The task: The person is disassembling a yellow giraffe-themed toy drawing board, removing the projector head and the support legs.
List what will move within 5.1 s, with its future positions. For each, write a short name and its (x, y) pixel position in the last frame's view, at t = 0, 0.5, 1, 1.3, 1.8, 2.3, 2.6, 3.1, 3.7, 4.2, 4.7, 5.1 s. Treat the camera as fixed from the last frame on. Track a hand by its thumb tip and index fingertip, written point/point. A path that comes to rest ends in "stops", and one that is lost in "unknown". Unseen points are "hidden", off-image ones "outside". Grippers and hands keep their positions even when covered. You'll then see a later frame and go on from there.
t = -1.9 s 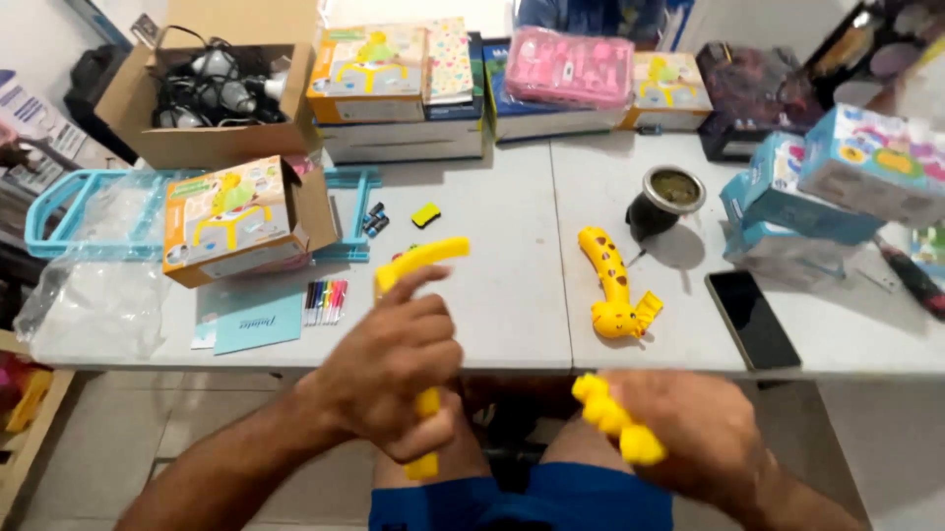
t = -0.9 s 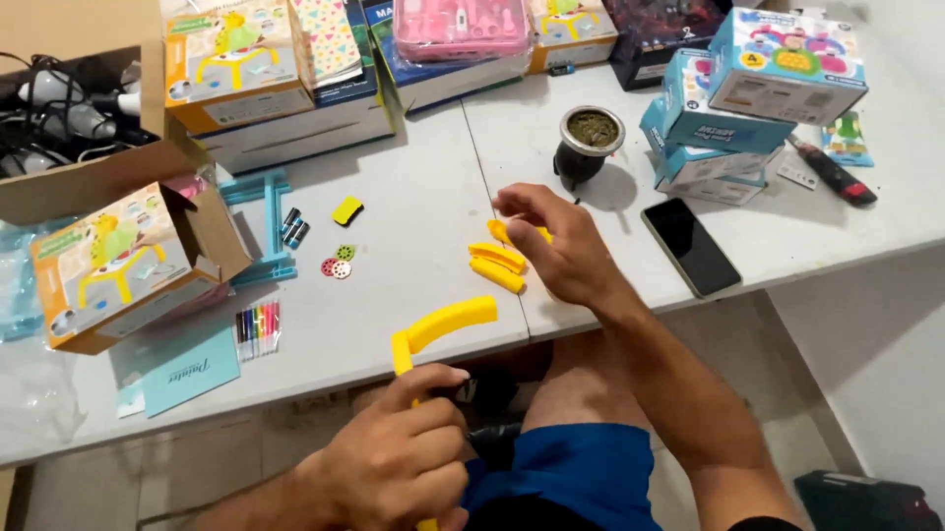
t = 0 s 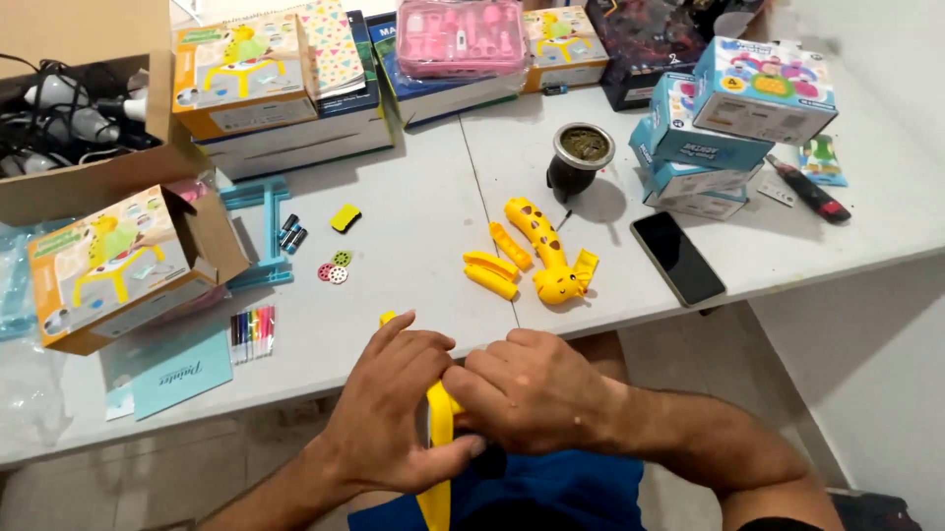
yellow drawing board with white surface: (437, 428) (433, 429) (405, 440) (404, 435) (400, 418) (399, 435) (308, 420) (317, 397) (422, 345) (381, 304) (390, 296) (425, 306)
curved yellow support leg: hidden hidden (455, 415) (456, 415) (462, 406) (464, 412) (546, 349) (496, 364) (497, 287) (505, 294) (490, 316) (507, 312)
left hand: (476, 440)/(457, 386) (463, 444)/(434, 414) (457, 450)/(431, 418) (458, 449)/(429, 417) (457, 439)/(426, 406) (458, 448)/(423, 414) (380, 406)/(347, 382) (261, 409)/(277, 374) (372, 380)/(370, 351) (343, 339)/(340, 321) (349, 334)/(347, 313) (352, 343)/(353, 328)
right hand: (444, 418)/(463, 384) (439, 421)/(468, 407) (439, 426)/(466, 409) (439, 433)/(468, 409) (445, 423)/(468, 401) (444, 428)/(470, 407) (521, 375)/(535, 339) (479, 364)/(453, 350) (468, 291)/(470, 272) (491, 297)/(497, 270) (467, 318)/(473, 299) (502, 287)/(486, 284)

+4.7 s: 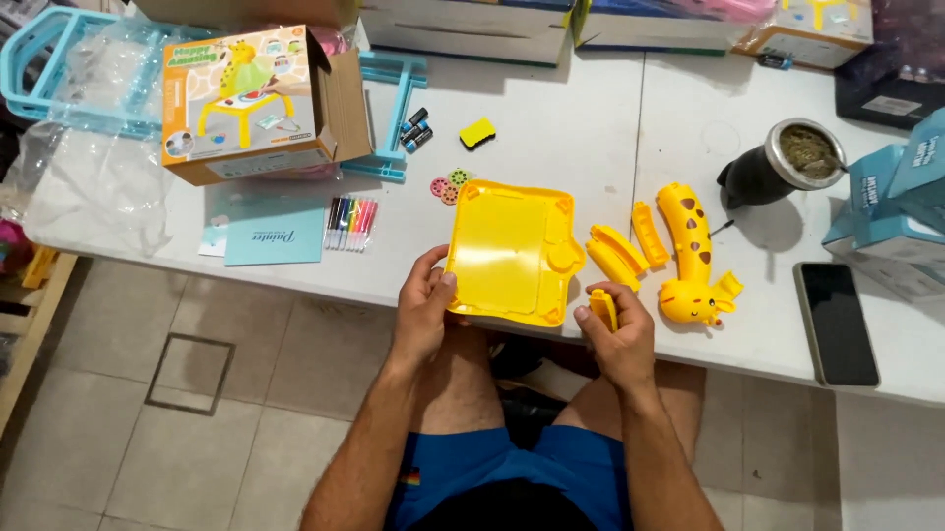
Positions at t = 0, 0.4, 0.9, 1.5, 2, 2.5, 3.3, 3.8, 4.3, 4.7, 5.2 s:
yellow drawing board with white surface: (511, 254) (555, 287) (526, 305) (562, 253) stops
yellow giraffe projector: (691, 252) (691, 252) (691, 252) (691, 252) (691, 252) (701, 250) (603, 429) (490, 353) (504, 260) (559, 245) (569, 243)
curved yellow support leg: (602, 310) (626, 315) (596, 302) (652, 289) (636, 269) (651, 279) stops
small yellow battery cover: (727, 289) (727, 289) (727, 289) (727, 289) (727, 289) (727, 289) (727, 289) (722, 285) (633, 347) (575, 305) (572, 315)
left hand: (450, 275)/(450, 247) (460, 293)/(465, 277) (459, 275)/(464, 278) (494, 231)/(510, 227) (483, 267)/(499, 256) (485, 266)/(497, 260) (564, 430)/(601, 364) (484, 356)/(518, 344) (491, 269)/(514, 237) (535, 254)/(569, 224) (550, 245)/(581, 210)
right hand: (578, 305)/(590, 285) (636, 289)/(617, 277) (579, 308)/(585, 284) (634, 285)/(647, 272) (634, 296)/(647, 275) (689, 257)/(721, 246) (620, 418)/(603, 396) (731, 296)/(732, 277) (626, 355)/(661, 309) (572, 320)/(593, 269) (567, 318)/(590, 267)

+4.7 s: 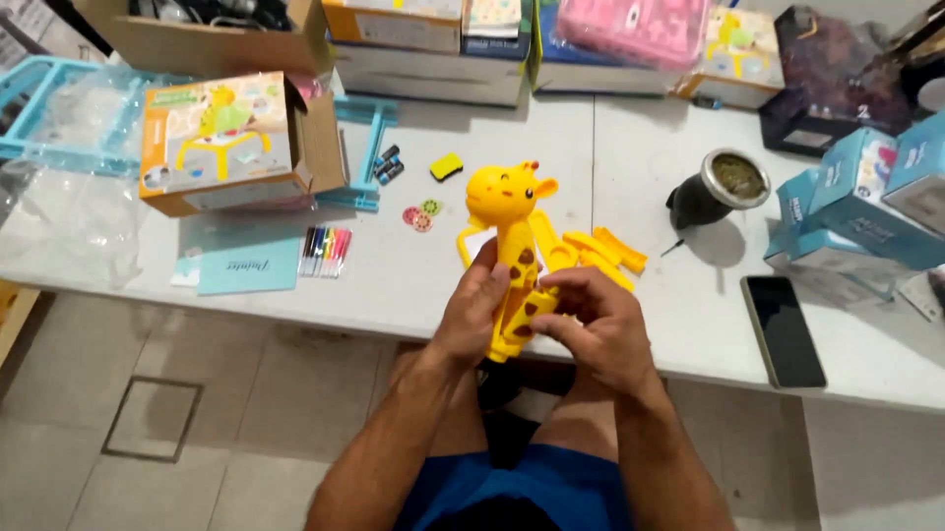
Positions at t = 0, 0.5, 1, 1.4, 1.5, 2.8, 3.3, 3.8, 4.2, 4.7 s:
yellow giraffe projector: (515, 258) (523, 256) (526, 261) (523, 273) (505, 282) (418, 266) (366, 272) (317, 294) (506, 300) (413, 225)
small yellow battery cover: (532, 313) (527, 322) (526, 316) (517, 329) (503, 344) (427, 307) hidden hidden hidden (432, 274)
left hand: (494, 266)/(525, 240) (505, 257)/(534, 227) (506, 261)/(545, 241) (544, 319)/(538, 263) (530, 326)/(524, 272) (443, 294)/(433, 254) (420, 306)/(395, 259) (366, 309)/(335, 274) (497, 335)/(513, 287) (459, 263)/(436, 213)
right hand: (530, 328)/(547, 279) (525, 325)/(542, 276) (530, 322)/(542, 276) (522, 348)/(547, 299) (526, 358)/(551, 303) unknown

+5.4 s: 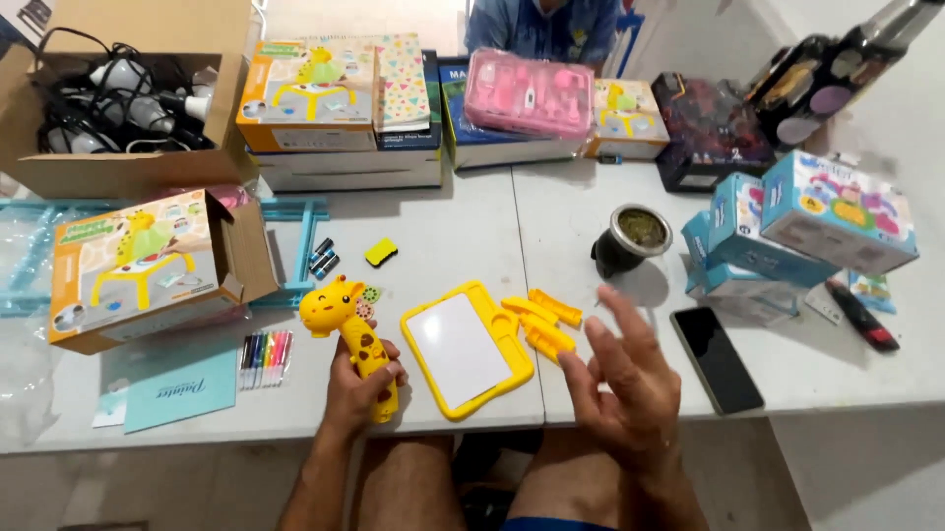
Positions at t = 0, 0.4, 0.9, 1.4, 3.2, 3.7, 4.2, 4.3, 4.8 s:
right hand: (565, 359)/(590, 338) (624, 241)/(670, 192) (816, 240)/(924, 195) (506, 385)/(547, 321) unknown

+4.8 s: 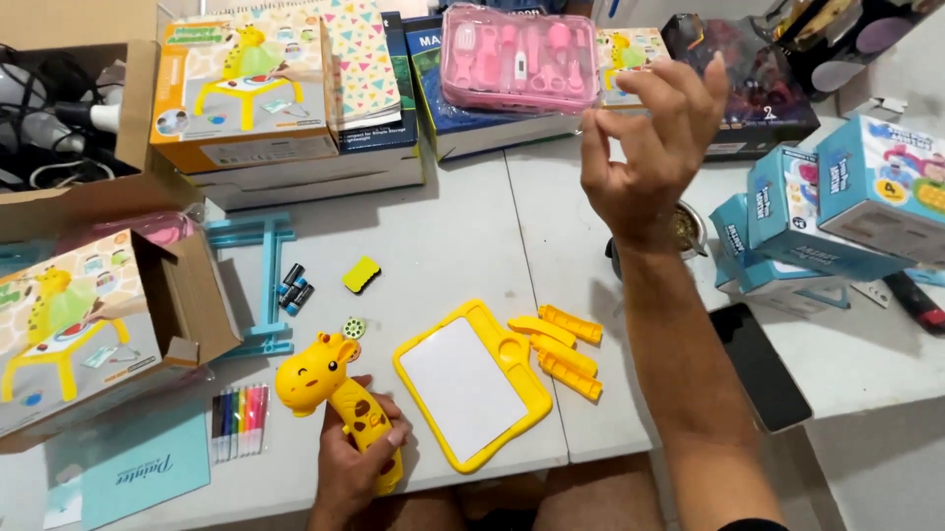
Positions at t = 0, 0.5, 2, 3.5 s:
right hand: (593, 110)/(603, 127) (570, 121)/(577, 138) (565, 135)/(575, 151) (548, 159)/(560, 175)

